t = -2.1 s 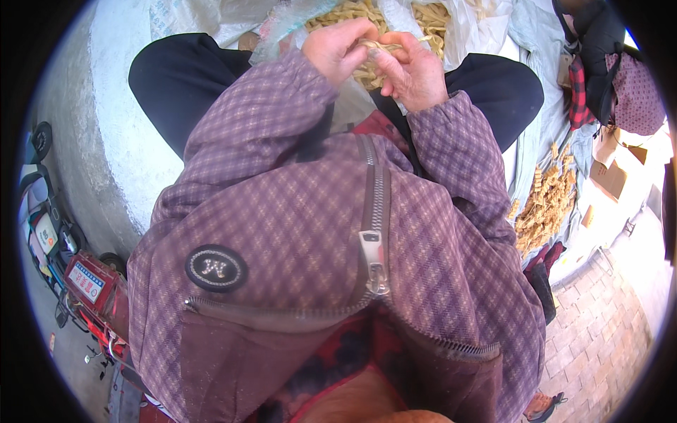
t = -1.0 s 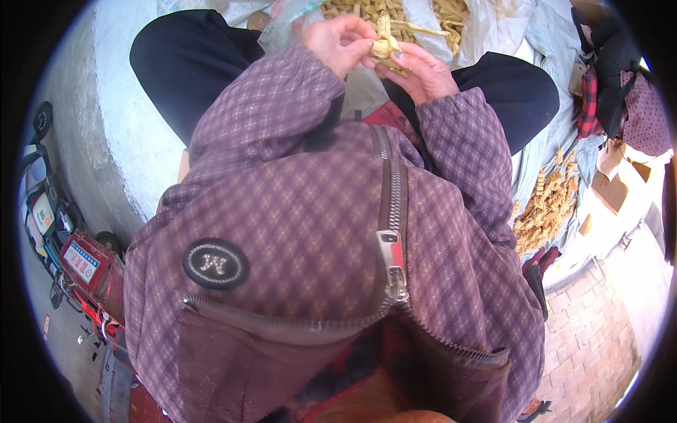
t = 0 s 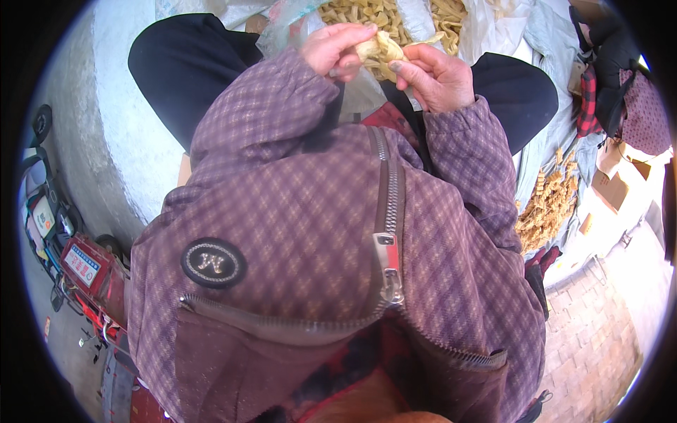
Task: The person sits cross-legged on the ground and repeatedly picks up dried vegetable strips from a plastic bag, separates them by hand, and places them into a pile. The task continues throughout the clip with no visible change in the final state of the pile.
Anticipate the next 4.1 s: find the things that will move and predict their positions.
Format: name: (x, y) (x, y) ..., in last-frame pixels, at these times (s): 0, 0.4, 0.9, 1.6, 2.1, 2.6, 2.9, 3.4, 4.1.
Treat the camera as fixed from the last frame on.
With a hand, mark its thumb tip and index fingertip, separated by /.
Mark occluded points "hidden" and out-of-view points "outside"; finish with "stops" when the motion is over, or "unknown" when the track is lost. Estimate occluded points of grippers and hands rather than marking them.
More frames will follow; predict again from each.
long yellow dried strip: (385, 49) (395, 51) (387, 68) outside outside (411, 28) (416, 27) (411, 43) (396, 45)
left hand: (367, 26)/(363, 49) (377, 48)/(390, 35) (381, 54)/(381, 54) outside (394, 5)/(384, 2) (406, 55)/(412, 57) (408, 32)/(412, 42) (394, 40)/(418, 24) (385, 46)/(401, 35)
right hand: (395, 69)/(390, 61) (413, 73)/(406, 69) (400, 83)/(396, 83) outside outside (419, 35)/(418, 21) (427, 34)/(428, 23) (418, 46)/(408, 46) (408, 49)/(400, 39)

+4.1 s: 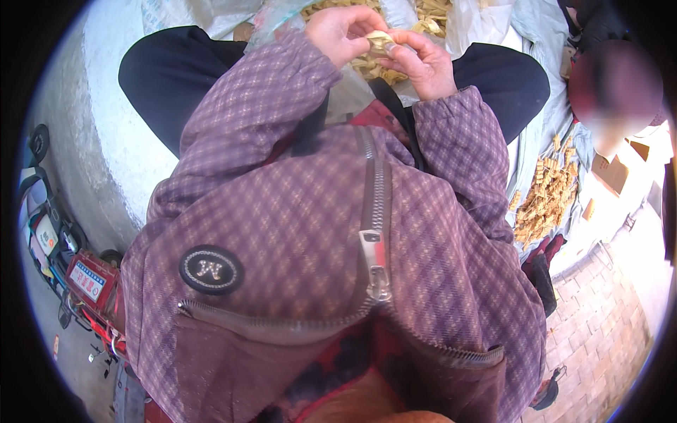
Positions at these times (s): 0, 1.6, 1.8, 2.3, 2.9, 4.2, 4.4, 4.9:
long yellow dried strip: (379, 42) outside outside outside (402, 36) (382, 57) (387, 62) (384, 53)
left hand: (368, 45)/(383, 33) outside outside outside (390, 54)/(400, 50) (370, 54)/(383, 38) (373, 59)/(372, 54) (361, 51)/(364, 50)
right hand: (391, 46)/(382, 36) outside outside outside (407, 37)/(406, 29) (395, 49)/(382, 46) (393, 50)/(383, 50) (405, 84)/(400, 76)

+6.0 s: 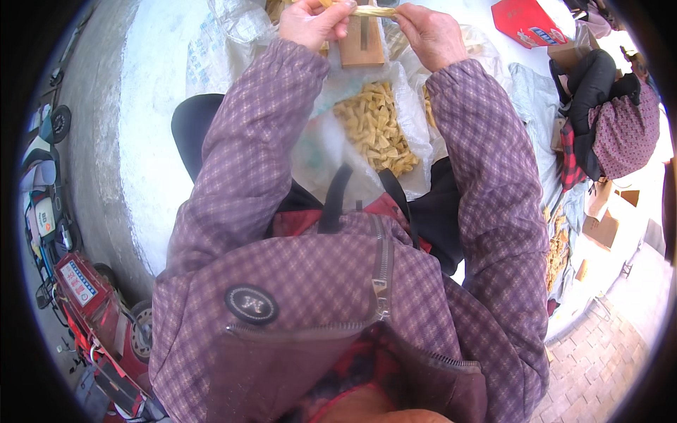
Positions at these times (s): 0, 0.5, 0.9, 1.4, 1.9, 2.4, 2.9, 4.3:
long yellow dried strip: (370, 11) (406, 93) (414, 150) (392, 165) (389, 147) (390, 151) (393, 165) (393, 196)
left hand: (343, 6)/(342, 5) (384, 109)/(384, 110) (405, 163)/(416, 163) (381, 158)/(409, 146) (381, 153)/(390, 141) (381, 159)/(382, 150) (370, 142)/(362, 162) (384, 184)/(384, 183)
right hand: (399, 20)/(403, 17) (410, 113)/(401, 104) (416, 162)/(408, 154) (400, 159)/(389, 163) (396, 157)/(393, 145) (394, 154)/(390, 147) (408, 188)/(405, 183) (406, 215)/(405, 207)

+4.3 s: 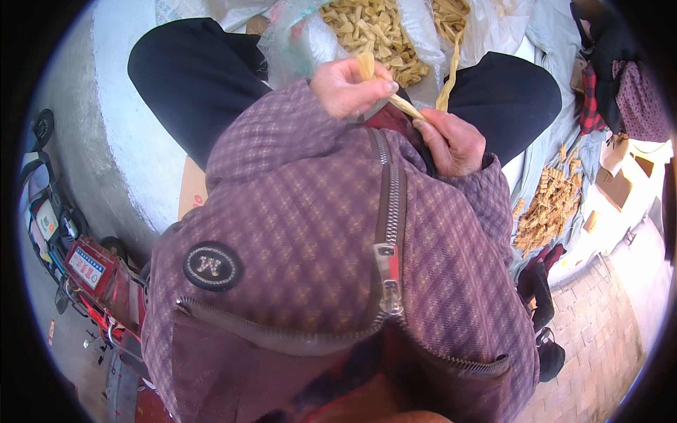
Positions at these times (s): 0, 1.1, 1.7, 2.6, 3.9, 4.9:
long yellow dried strip: (402, 105) outside (419, 58) (402, 61) (401, 83) outside
left hand: (391, 89)/(391, 89) outside (413, 74)/(422, 74) (394, 66)/(403, 54) (398, 71)/(402, 70) outside
right hand: (420, 128)/(418, 118) (408, 8)/outside (426, 65)/(428, 54) (415, 70)/(406, 59) (412, 102)/(410, 91) outside

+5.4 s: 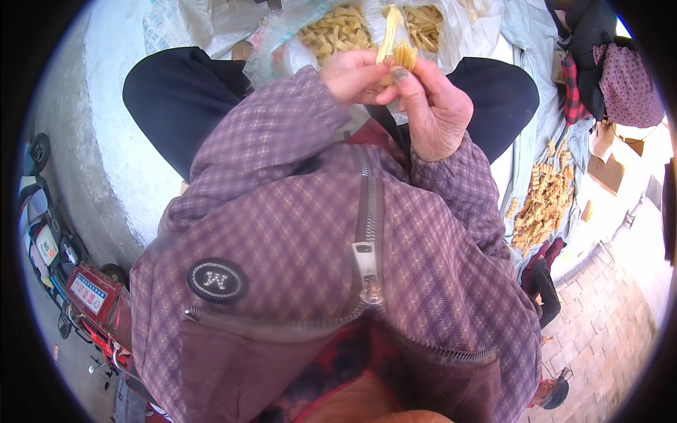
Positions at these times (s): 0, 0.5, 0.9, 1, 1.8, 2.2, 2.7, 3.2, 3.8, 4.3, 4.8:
long yellow dried strip: (400, 55) (378, 85) (370, 78) (371, 71) (381, 68) (367, 84) (366, 88) outside outside (393, 70) (374, 92)
left hand: (390, 68)/(401, 82) (371, 81)/(400, 61) (364, 72)/(374, 63) (368, 71)/(375, 61) (382, 81)/(374, 77) (329, 52)/(315, 79) (360, 81)/(364, 78) outside (360, 20)/(355, 20) (398, 93)/(398, 103) (363, 84)/(385, 74)
right hand: (395, 75)/(387, 57) (391, 77)/(377, 84) (381, 74)/(378, 73) (379, 77)/(378, 66) (381, 74)/(376, 70) (396, 110)/(391, 103) (385, 111)/(381, 100) outside (386, 10)/outside (398, 82)/(394, 71) (388, 83)/(370, 91)

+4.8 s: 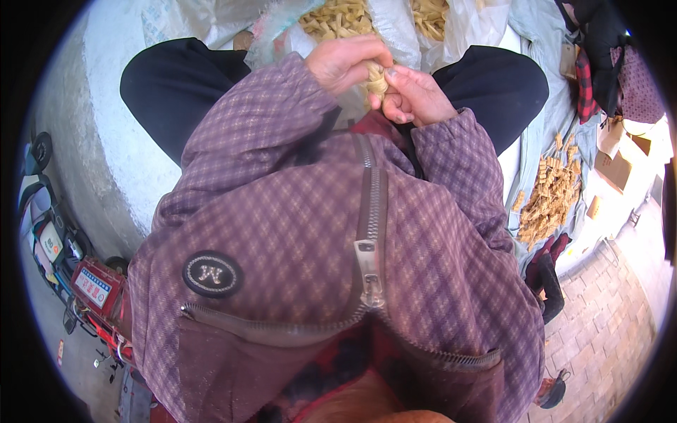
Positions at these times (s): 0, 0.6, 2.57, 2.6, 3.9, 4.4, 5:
long yellow dried strip: (377, 78) (376, 62) outside outside outside (397, 36) (387, 44)
left hand: (365, 70)/(387, 60) (367, 64)/(375, 48) outside outside outside (381, 27)/(392, 44) (368, 45)/(389, 27)
right hand: (391, 69)/(372, 78) (392, 66)/(382, 56) outside outside outside (395, 49)/(383, 35) (395, 47)/(385, 50)

